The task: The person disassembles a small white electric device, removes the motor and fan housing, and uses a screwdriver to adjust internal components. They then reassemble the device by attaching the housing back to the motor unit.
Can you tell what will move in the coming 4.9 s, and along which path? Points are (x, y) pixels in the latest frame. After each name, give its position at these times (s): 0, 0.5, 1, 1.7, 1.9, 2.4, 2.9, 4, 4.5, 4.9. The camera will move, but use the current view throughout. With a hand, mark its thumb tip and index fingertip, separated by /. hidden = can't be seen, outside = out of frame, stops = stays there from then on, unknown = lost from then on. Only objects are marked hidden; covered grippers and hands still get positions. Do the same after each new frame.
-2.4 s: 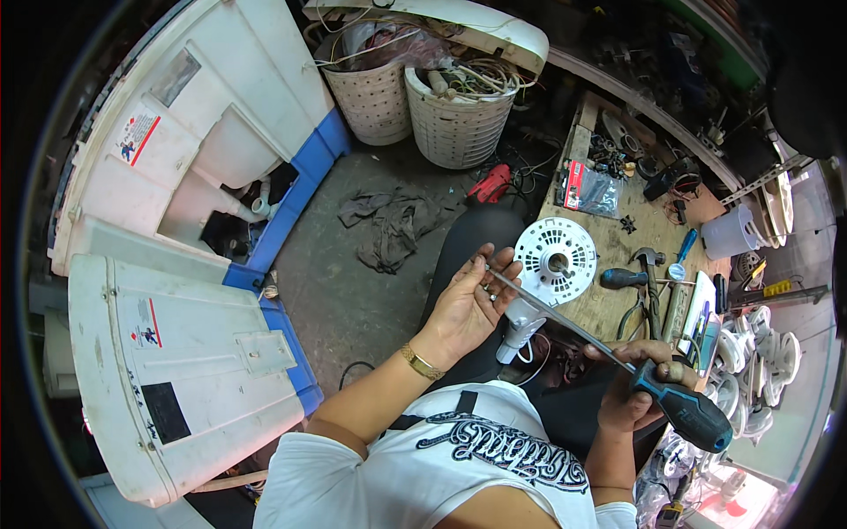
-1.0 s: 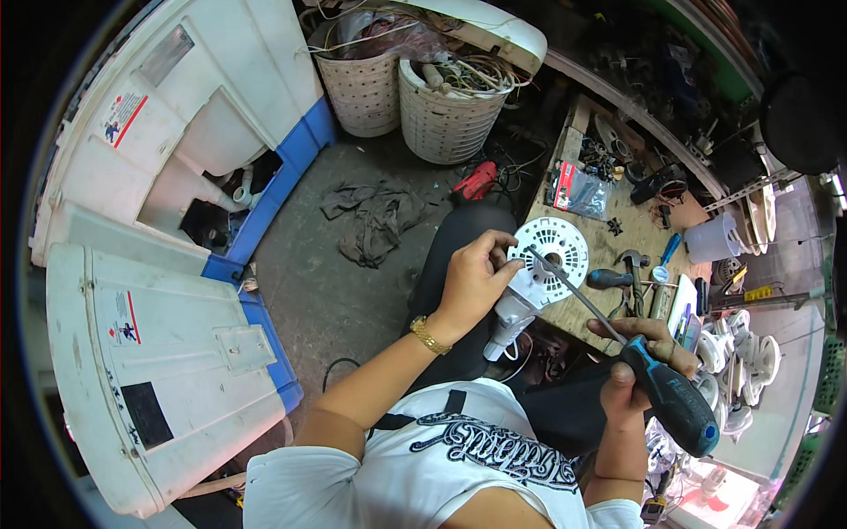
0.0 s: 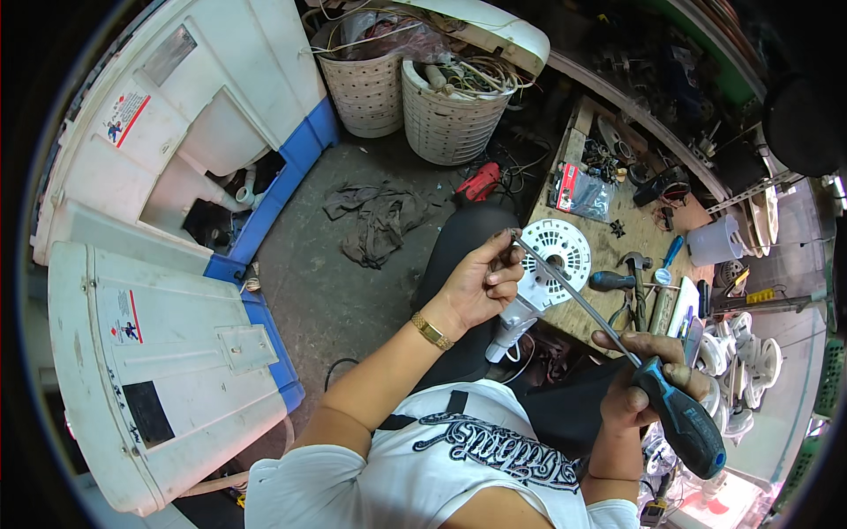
long screwdriver with black and blue handle: (644, 370) (641, 365) (660, 360) (646, 316) (644, 313) (624, 325) (636, 299) hidden hidden hidden
small metal screw: (515, 238) (503, 227) (539, 254) (533, 249) (530, 248) (528, 251) hidden hidden hidden hidden
left hand: (502, 231)/(512, 236) (493, 228)/(507, 222) (530, 257)/(546, 260) (523, 258)/(517, 236) (522, 258)/(516, 238) (532, 262)/(528, 240) (557, 270)/(563, 257) (466, 222)/(468, 209) (504, 242)/(499, 223) (515, 251)/(505, 228)
right hand: (629, 411)/(670, 362) (643, 400)/(669, 361) (647, 390)/(683, 354) (616, 338)/(657, 301) (606, 328)/(650, 291) (546, 342)/(592, 278) (615, 383)/(669, 290) (604, 317)/(536, 252) (565, 327)/(518, 250) (599, 347)/(517, 297)

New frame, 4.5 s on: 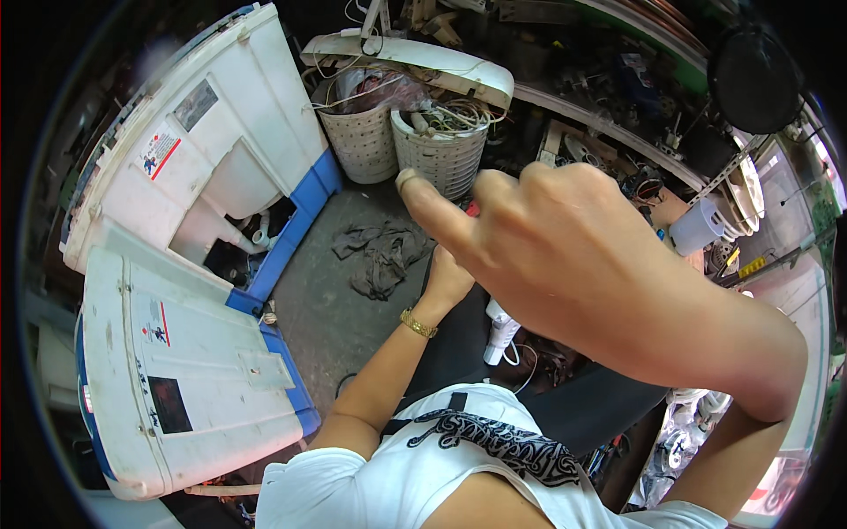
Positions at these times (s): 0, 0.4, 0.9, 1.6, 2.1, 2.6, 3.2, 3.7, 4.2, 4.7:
long screwdriver with black and blue handle: hidden hidden hidden hidden hidden hidden hidden hidden (529, 292) (635, 215)
left hand: (487, 253)/(481, 238) (497, 259)/(488, 241) (508, 260)/(492, 239) (507, 269)/(487, 248) (503, 270)/(483, 249) (509, 266)/(486, 250) (508, 270)/(485, 252) (501, 268)/(483, 251) (480, 255)/(478, 237) (456, 242)/(459, 228)
right hand: (502, 263)/(452, 208) (535, 277)/(456, 237) (550, 298)/(485, 251) (549, 303)/(500, 260) (540, 312)/(476, 281) (533, 308)/(476, 273) (543, 315)/(501, 285) (551, 290)/(526, 261) (516, 332)/(500, 248) (601, 247)/(607, 202)

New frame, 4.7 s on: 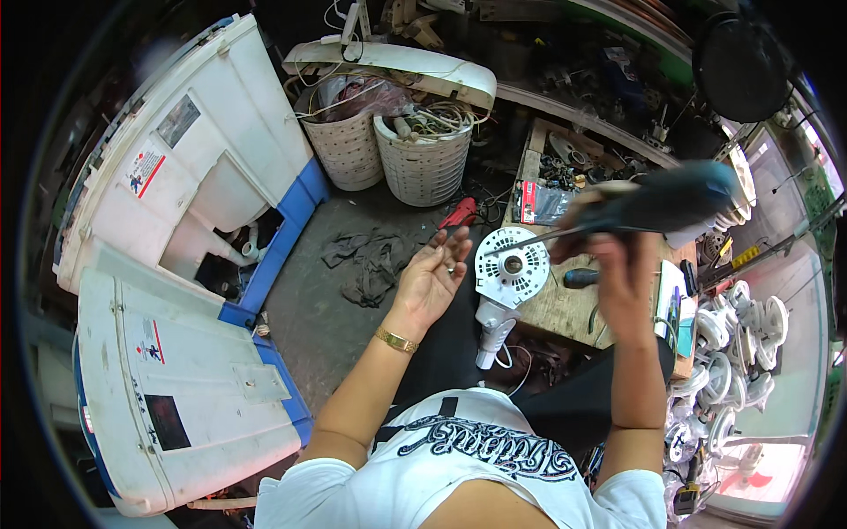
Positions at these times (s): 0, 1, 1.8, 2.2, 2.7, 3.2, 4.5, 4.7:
long screwdriver with black and blue handle: (619, 214) (606, 324) (622, 338) (653, 321) (620, 281) (545, 279) (533, 233) (527, 249)
small metal screw: hidden (467, 246) (482, 230) (514, 218) (518, 249) hidden hidden hidden
left hand: (442, 248)/(444, 233) (456, 234)/(466, 233) (472, 220)/(486, 221) (490, 218)/(522, 215) (467, 236)/(470, 225) (527, 265)/(522, 242) (513, 280)/(520, 227) (525, 284)/(522, 228)
right hand: (584, 249)/(590, 202) (607, 346)/(626, 309) (604, 321)/(634, 317) (633, 308)/(662, 311) (576, 273)/(593, 260) (533, 269)/(528, 249) (561, 273)/(510, 235) (579, 267)/(529, 223)

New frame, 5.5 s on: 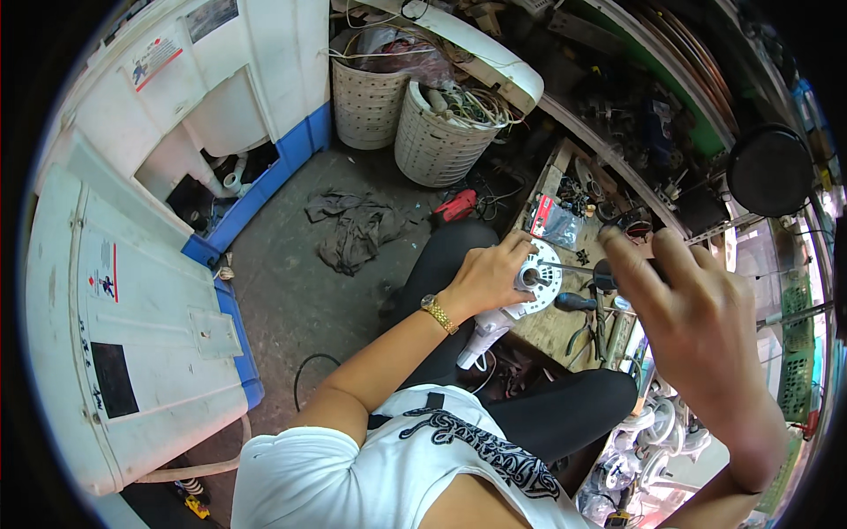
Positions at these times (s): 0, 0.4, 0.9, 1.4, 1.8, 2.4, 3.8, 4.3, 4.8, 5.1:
long screwdriver with black and blue handle: (605, 275) (602, 282) (608, 276) (608, 292) (612, 324) (603, 268) (592, 267) (608, 265) (596, 267) (600, 264)
left hand: (529, 297)/(531, 252) (529, 296)/(532, 248) (525, 298)/(527, 253) (514, 256)/(515, 241) (527, 265)/(530, 249) (527, 262)/(534, 251) (519, 256)/(525, 241) (530, 301)/(531, 269) stops
right hand: (652, 305)/(615, 249) (641, 308)/(609, 230) (642, 304)/(628, 229) (648, 344)/(632, 307) (631, 391)/(647, 354) (654, 314)/(651, 248) (639, 313)/(627, 258) (651, 304)/(639, 253) (640, 327)/(638, 258) (641, 321)/(642, 245)

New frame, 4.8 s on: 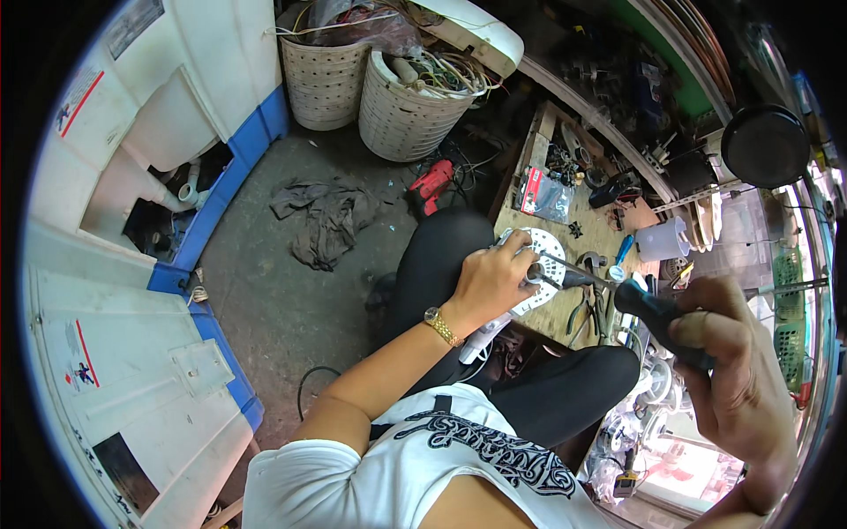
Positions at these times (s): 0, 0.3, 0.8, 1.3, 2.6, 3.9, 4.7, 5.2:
long screwdriver with black and blue handle: (630, 298) (635, 295) (643, 284) (642, 290) (655, 287) (642, 303) (603, 367) (597, 366)
left hand: (532, 287)/(530, 262) (532, 289)/(530, 263) (531, 290)/(528, 263) (530, 289)/(530, 261) (525, 289)/(529, 263) (524, 283)/(527, 260) (441, 274)/(431, 241) (435, 267)/(433, 249)
right hand: (670, 359)/(681, 301) (671, 352)/(688, 288) (675, 337)/(685, 287) (673, 353)/(691, 295) (678, 333)/(701, 293) (669, 347)/(672, 316) (657, 413)/(665, 405) (645, 404)/(655, 395)

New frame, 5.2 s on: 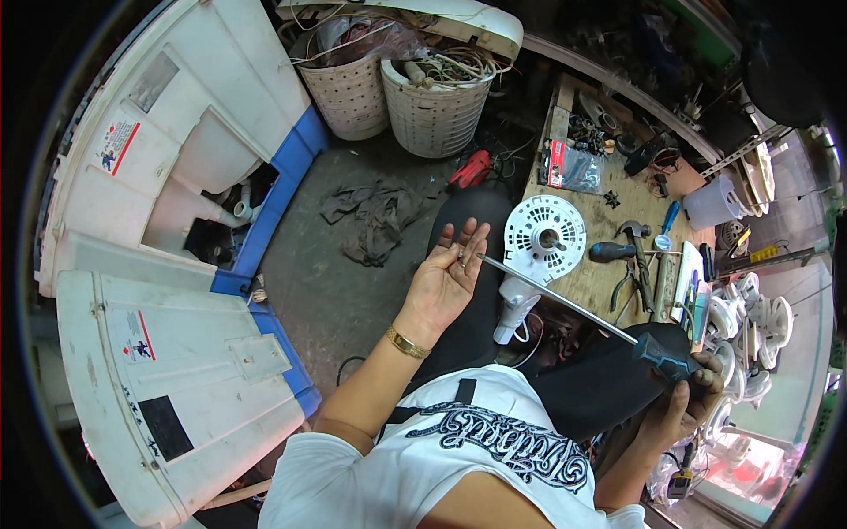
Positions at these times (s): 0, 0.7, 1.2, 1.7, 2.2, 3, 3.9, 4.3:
long screwdriver with black and blue handle: (627, 339) (599, 344) (595, 352) (596, 357) (587, 331) (654, 355) (631, 345) (631, 345)
small metal screw: (471, 253) (461, 258) (468, 255) (477, 248) (483, 192) (535, 235) (551, 265) (519, 264)
left hand: (454, 245)/(450, 228) (456, 247)/(454, 226) (465, 247)/(458, 227) (472, 244)/(470, 217) (475, 188)/(466, 169) (539, 246)/(545, 211) (563, 285)/(572, 276) (539, 286)/(524, 267)
right hand: (682, 383)/(697, 373) (645, 386)/(659, 386) (632, 399)/(650, 405) (631, 411)/(646, 417) (606, 394)/(622, 407) (695, 412)/(715, 410) (657, 410)/(689, 426) (664, 407)/(699, 418)

